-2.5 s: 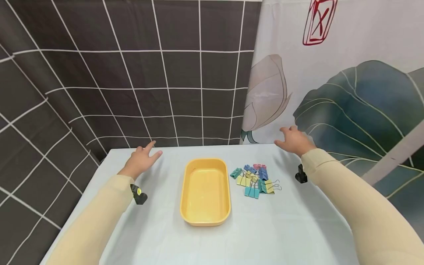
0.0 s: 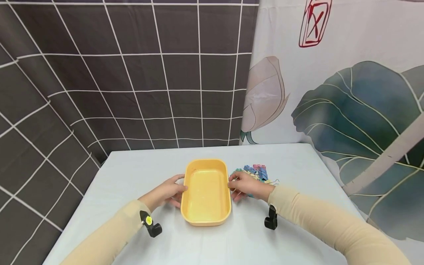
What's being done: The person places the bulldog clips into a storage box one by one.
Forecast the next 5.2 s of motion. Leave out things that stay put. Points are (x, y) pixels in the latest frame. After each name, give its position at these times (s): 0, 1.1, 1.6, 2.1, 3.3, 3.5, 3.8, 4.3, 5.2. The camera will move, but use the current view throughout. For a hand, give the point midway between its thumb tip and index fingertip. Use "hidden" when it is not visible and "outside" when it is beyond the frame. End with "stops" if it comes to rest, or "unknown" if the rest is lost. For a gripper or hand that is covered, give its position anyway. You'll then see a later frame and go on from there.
yellow plastic storage box: (206, 192) (209, 174) (209, 168) stops
left hand: (189, 182) (192, 167) (194, 162) stops
right hand: (231, 184) (230, 170) (230, 163) (230, 161) (252, 152) (255, 153) (261, 153) (270, 156) (278, 175)

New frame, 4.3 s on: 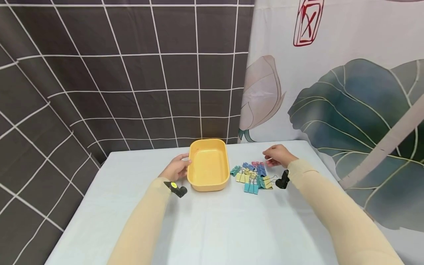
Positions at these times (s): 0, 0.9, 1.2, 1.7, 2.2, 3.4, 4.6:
yellow bulldog clip: (268, 183) (268, 183) (268, 183) (268, 182) (267, 181) (250, 163) (221, 149)
right hand: (268, 154) (276, 171) (276, 174) (275, 174) (275, 174) (257, 154) (228, 140)

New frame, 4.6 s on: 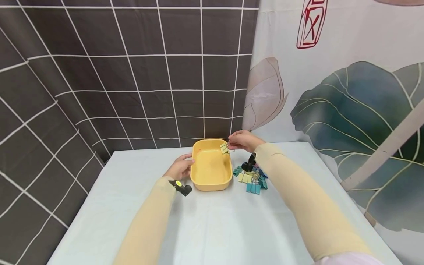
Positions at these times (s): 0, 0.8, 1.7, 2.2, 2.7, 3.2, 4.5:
yellow bulldog clip: (224, 149) (216, 150) (218, 158) stops
right hand: (231, 140) (223, 142) (223, 144) (232, 141) (247, 141) (259, 144) (268, 158)

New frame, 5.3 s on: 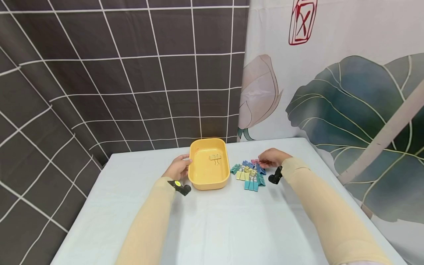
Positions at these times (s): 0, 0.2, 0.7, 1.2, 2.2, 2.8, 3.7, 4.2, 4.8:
pink bulldog clip: (255, 161) (254, 162) (252, 156) (252, 152) (236, 142) (223, 141) (214, 145) (215, 151) (214, 152)
right hand: (262, 160) (261, 159) (260, 156) (260, 151) (243, 140) (230, 139) (221, 142) (221, 141) (229, 139)

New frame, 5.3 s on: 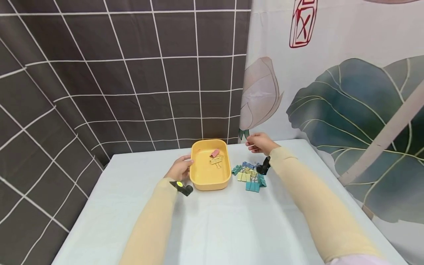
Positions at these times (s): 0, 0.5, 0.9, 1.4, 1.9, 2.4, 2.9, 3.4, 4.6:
blue bulldog clip: hidden (261, 169) (261, 169) (261, 169) (261, 169) (262, 170) (263, 170) (267, 166) (263, 156)
right hand: (250, 139) (259, 145) (260, 152) (260, 156) (257, 159) (259, 158) (260, 157) (263, 154) (265, 146)

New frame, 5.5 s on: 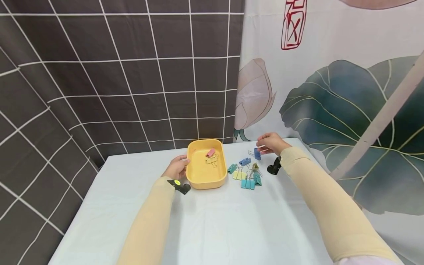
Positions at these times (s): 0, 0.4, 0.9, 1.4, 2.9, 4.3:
blue bulldog clip: (257, 154) (257, 154) (257, 154) (257, 154) (258, 150) (230, 145)
right hand: (261, 141) (264, 142) (263, 148) (265, 150) (265, 146) (235, 141)

